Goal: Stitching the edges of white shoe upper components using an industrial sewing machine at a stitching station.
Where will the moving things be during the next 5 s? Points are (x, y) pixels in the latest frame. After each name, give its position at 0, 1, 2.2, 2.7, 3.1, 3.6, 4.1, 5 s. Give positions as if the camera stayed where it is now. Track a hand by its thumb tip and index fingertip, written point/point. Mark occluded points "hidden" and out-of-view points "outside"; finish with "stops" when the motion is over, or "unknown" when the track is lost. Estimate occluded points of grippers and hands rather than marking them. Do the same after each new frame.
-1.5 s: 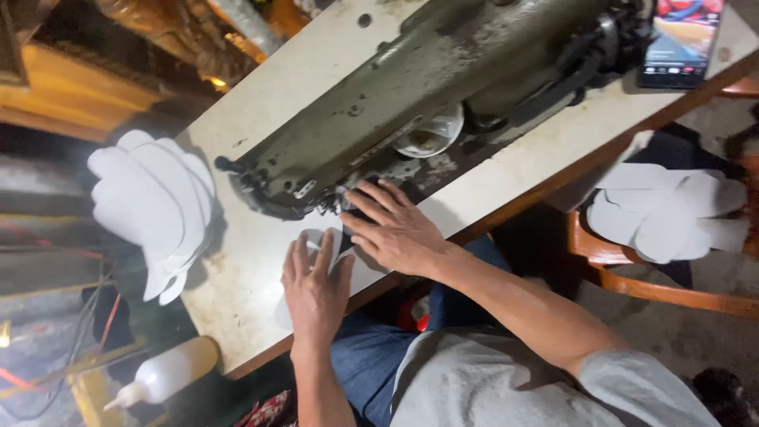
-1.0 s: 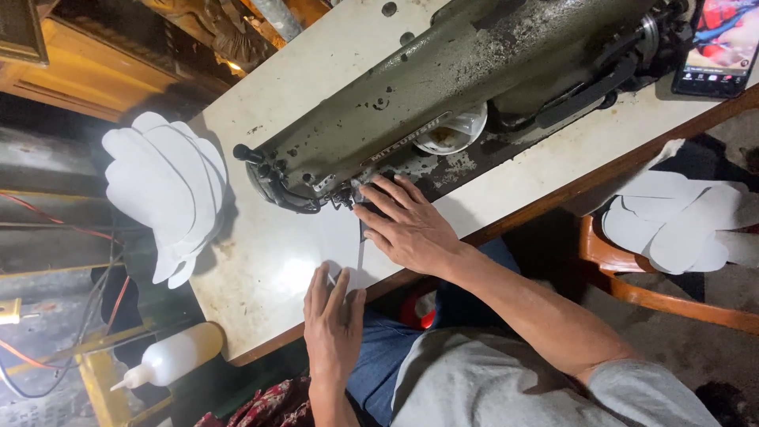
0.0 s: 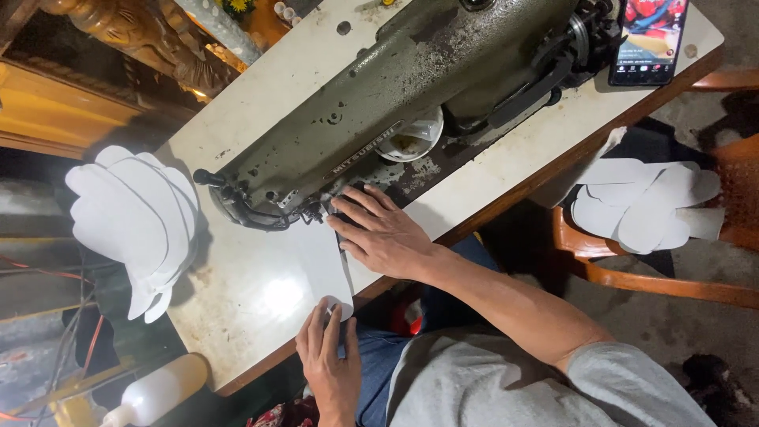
white insole-shaped shoe piece: (324, 263) (328, 256) (324, 249) (321, 244) (321, 241) (326, 242) (323, 242) (313, 234)
left hand: (354, 323)/(339, 305) (355, 306)/(344, 288) (351, 288)/(341, 271) (349, 279)/(336, 262) (348, 274)/(331, 253) (345, 267)/(323, 244) (344, 260)/(315, 238) (329, 248)/(305, 229)

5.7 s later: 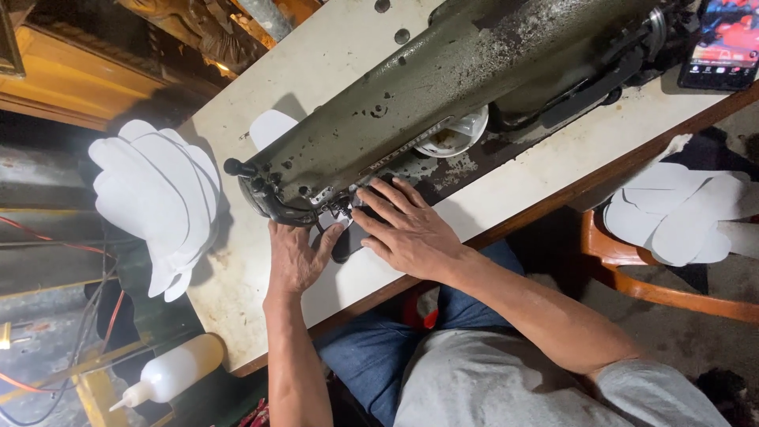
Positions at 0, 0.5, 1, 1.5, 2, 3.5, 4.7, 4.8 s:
white insole-shaped shoe piece: (296, 160) (279, 151) (256, 196) (272, 240) (287, 267) (360, 264) (356, 245) (358, 242)
left hand: (340, 230)/(321, 210) (339, 223)/(322, 208) (338, 225)/(325, 214) (343, 236)/(324, 215) (351, 241)/(329, 218) (376, 293)/(358, 263) (399, 284)/(362, 254) (392, 286)/(363, 253)

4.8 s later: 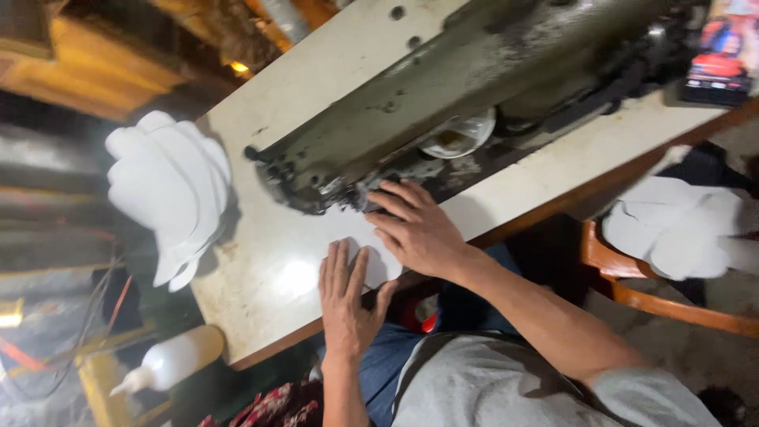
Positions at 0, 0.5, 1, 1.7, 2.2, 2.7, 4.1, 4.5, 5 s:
white insole-shaped shoe piece: (362, 238) (360, 236) (360, 233) (354, 230) (351, 227) (346, 222) (304, 160) (283, 192) (282, 226)
left hand: (394, 283)/(366, 249) (386, 277)/(362, 242) (379, 270)/(358, 237) (370, 261)/(334, 227) (365, 255)/(331, 221) (361, 245)/(326, 216) (351, 221)/(326, 204) (349, 230)/(329, 211) (356, 236)/(332, 213)

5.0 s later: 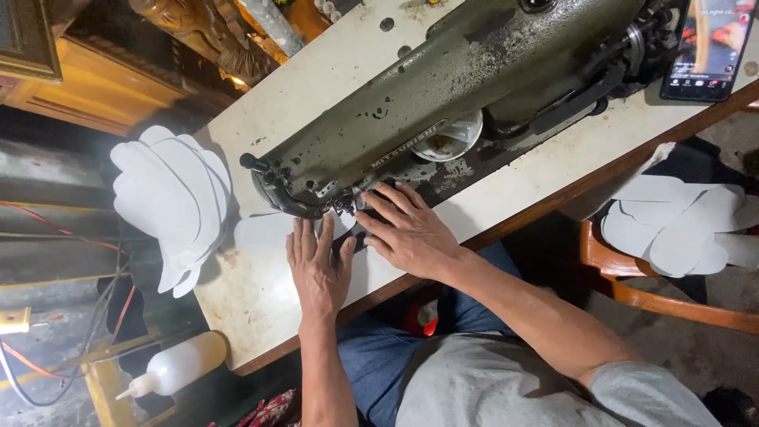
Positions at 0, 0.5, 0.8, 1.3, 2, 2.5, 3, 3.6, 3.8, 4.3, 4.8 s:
white insole-shaped shoe piece: (282, 231) (286, 247) (297, 265) (336, 248) (348, 247) (350, 254) (348, 251) (351, 245) (351, 243) stops
left hand: (355, 239)/(331, 217) (358, 242)/(325, 221) (361, 244)/(333, 224) (367, 260)/(354, 231) (377, 295)/(356, 263) (377, 308)/(356, 277) (376, 302)/(359, 275) (378, 294)/(363, 268) (380, 291)/(363, 263) (377, 286)/(360, 257) (372, 277)/(357, 253)

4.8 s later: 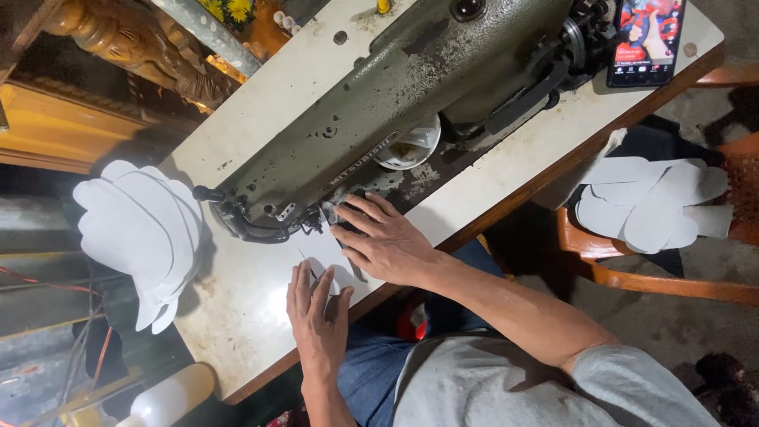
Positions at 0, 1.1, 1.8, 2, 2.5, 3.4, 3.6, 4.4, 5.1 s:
white insole-shaped shoe piece: (324, 255) (321, 253) (321, 245) (320, 245) (315, 241) (306, 228) (305, 227) (255, 206) (263, 276)
left hand: (350, 290)/(332, 269) (346, 275)/(318, 257) (341, 267)/(316, 250) (338, 265)/(314, 247) (337, 257)/(309, 243) (333, 241)/(301, 218) (323, 246)/(290, 228) (322, 240)/(291, 223) (333, 265)/(302, 247)

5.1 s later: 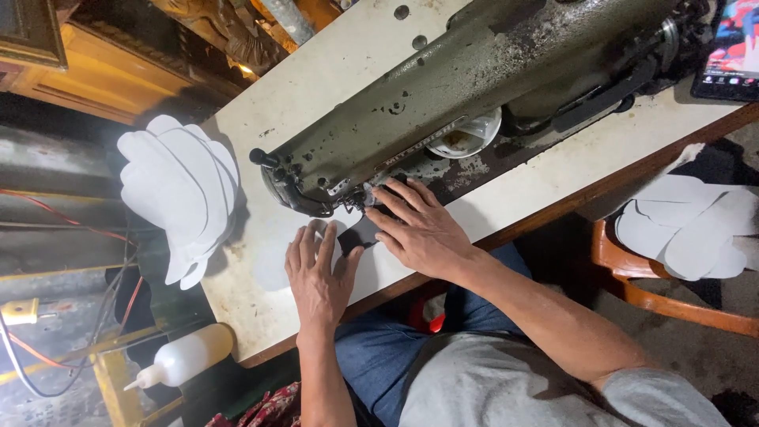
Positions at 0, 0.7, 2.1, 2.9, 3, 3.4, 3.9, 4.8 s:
white insole-shaped shoe piece: (294, 249) (341, 251) (373, 250) (369, 243) (369, 244) (367, 240) (363, 240) (360, 235)
left hand: (364, 247)/(335, 225) (374, 281)/(351, 249) (410, 303)/(386, 270) (403, 295)/(381, 262) (401, 295)/(380, 261) (396, 291)/(377, 263) (387, 285)/(371, 257) (371, 277)/(356, 246)
right hand: (376, 235)/(367, 212) (379, 234)/(369, 209) (386, 229)/(371, 207) stops

